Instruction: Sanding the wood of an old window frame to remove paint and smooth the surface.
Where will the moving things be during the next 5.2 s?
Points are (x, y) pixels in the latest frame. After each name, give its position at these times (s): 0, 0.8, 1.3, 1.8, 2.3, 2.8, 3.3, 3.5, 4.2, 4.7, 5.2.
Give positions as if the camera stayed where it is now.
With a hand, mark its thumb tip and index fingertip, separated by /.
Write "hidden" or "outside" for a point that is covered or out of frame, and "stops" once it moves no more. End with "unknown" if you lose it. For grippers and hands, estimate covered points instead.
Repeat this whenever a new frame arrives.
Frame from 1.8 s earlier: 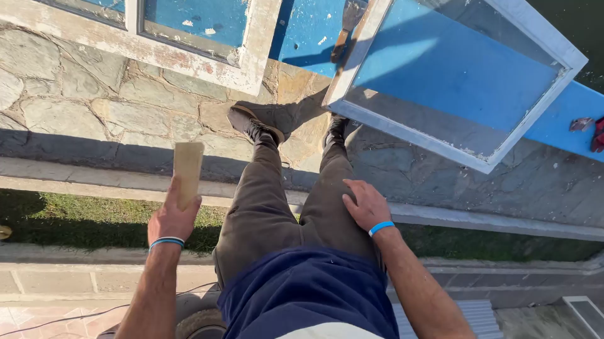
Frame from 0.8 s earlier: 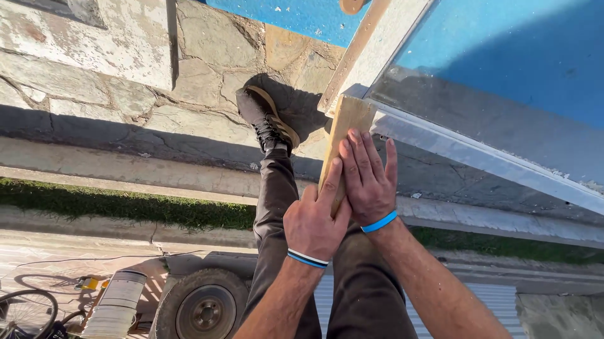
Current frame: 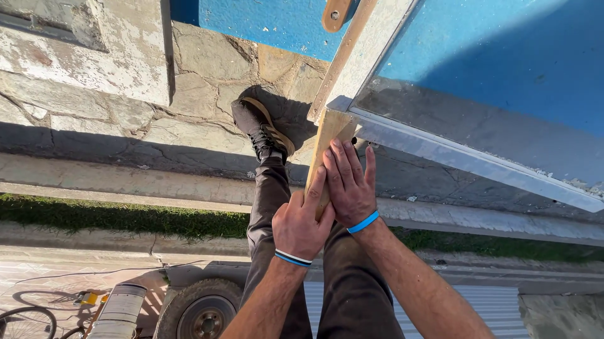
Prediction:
flat wooden sanding block: (329, 160) (336, 95) (321, 117) (336, 108) (308, 196) (237, 184) (189, 175) (187, 179) (187, 172) (198, 181) (195, 173)
left hand: (329, 203)/(325, 167) (334, 155)/(322, 103) (324, 169)/(318, 123) (334, 164)/(328, 116) (313, 236)/(300, 199) (251, 221)/(232, 188) (204, 209)/(187, 180) (210, 209)/(189, 183) (208, 199)/(192, 180) (211, 206)/(194, 185) (206, 197)/(194, 176)
right hand: (330, 172)/(324, 150) (327, 109)/(332, 82) (320, 125)/(317, 99) (331, 116)/(331, 90) (310, 203)/(302, 185) (241, 186)/(224, 169) (193, 171)/(177, 162) (188, 179)/(173, 172) (196, 169)/(170, 166) (209, 175)/(183, 170) (202, 165)/(182, 161)

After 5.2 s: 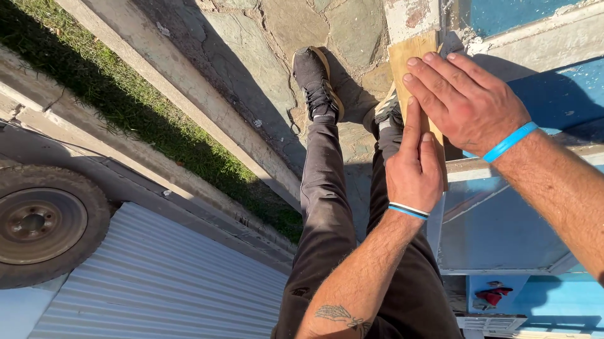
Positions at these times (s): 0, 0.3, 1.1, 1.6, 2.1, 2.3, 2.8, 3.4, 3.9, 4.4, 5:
flat wooden sanding block: (421, 102) (428, 91) (448, 71) (452, 27) (450, 75) (454, 110) (463, 177) (482, 85) (543, 42) (577, 24) outside
left hand: (427, 142)/(411, 103) (433, 130)/(419, 94) (451, 121)/(440, 81) (459, 77)/(443, 33) (450, 110)/(444, 71) (463, 22)/(459, 1) (455, 205)/(458, 174) (461, 127)/(491, 93) (529, 87)/(559, 41) (554, 76)/(593, 19) outside
right hand: (430, 97)/(410, 75) (438, 86)/(417, 62) (451, 68)/(437, 44) (454, 21)/outside (454, 65)/(440, 40) (438, 53)/(425, 28) (466, 172)/(459, 153) (466, 91)/(505, 64) (492, 58)/(560, 23) (520, 46)/outside outside

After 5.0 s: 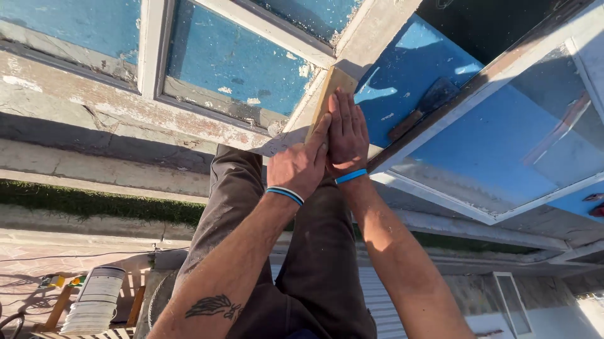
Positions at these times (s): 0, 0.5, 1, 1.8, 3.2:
flat wooden sanding block: (328, 113) (374, 80) (401, 57) (432, 3) outside
left hand: (323, 146)/(326, 116) (364, 115)/(373, 84) (389, 97)/(398, 59) (424, 88)/(400, 38) unknown
right hand: (325, 120)/(333, 96) (364, 88)/(384, 63) (387, 73)/(411, 34) (415, 38)/outside outside

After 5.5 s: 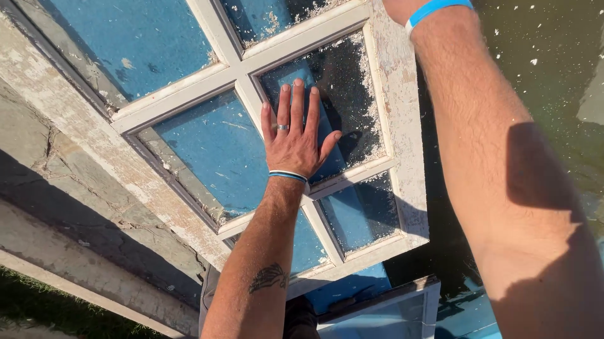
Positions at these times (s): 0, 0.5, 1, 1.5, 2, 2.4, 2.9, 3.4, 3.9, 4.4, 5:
flat wooden sanding block: hidden (431, 206) (430, 303) (283, 305) (245, 221) (210, 219) (193, 194) (257, 207) (250, 226) (240, 245) (229, 246)
left hand: (343, 130)/(315, 89) (353, 150)/(325, 106) unknown
right hand: outside (420, 220)/(420, 188) (417, 307)/(423, 285) (281, 316)/(276, 293) (243, 233)/(235, 212) (209, 229)/(196, 209) (191, 207)/(183, 177) (239, 219)/(248, 195) (235, 219)/(263, 204) (224, 243)/(254, 225) (221, 248)/(245, 226)

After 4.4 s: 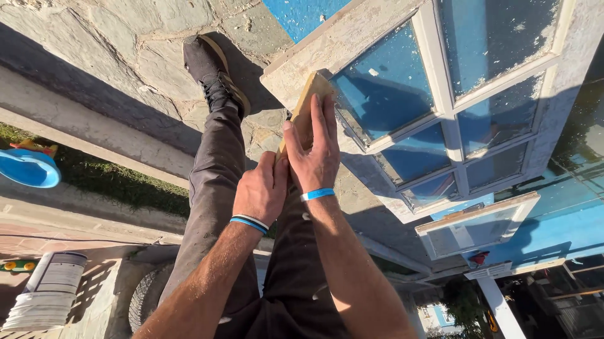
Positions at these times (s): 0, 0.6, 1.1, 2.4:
flat wooden sanding block: (304, 121) (292, 123) (319, 126) (375, 89)
left hand: (286, 161)/(279, 169) (273, 160)/(261, 167) (295, 152)/(301, 119) (348, 138)/(351, 104)
right hand: (286, 121)/(314, 92) (283, 126)/(303, 95) (342, 126)/(328, 98) unknown

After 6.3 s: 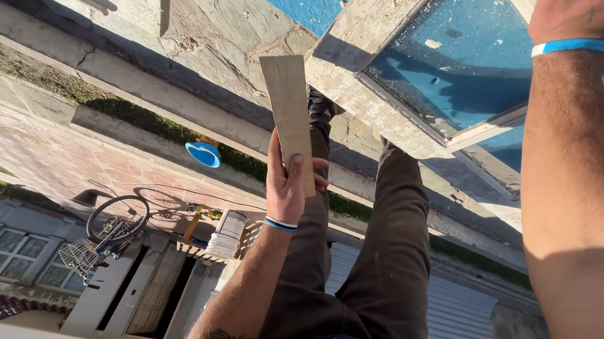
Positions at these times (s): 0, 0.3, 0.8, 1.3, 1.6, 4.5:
flat wooden sanding block: (289, 124) (313, 108) (307, 70) (300, 108) (410, 2) (354, 50)
left hand: (295, 155)/(277, 126) (341, 122)/(304, 114) (334, 105)/(298, 95) (339, 113)/(301, 111) (414, 45)/(363, 13) (347, 94)/(350, 44)

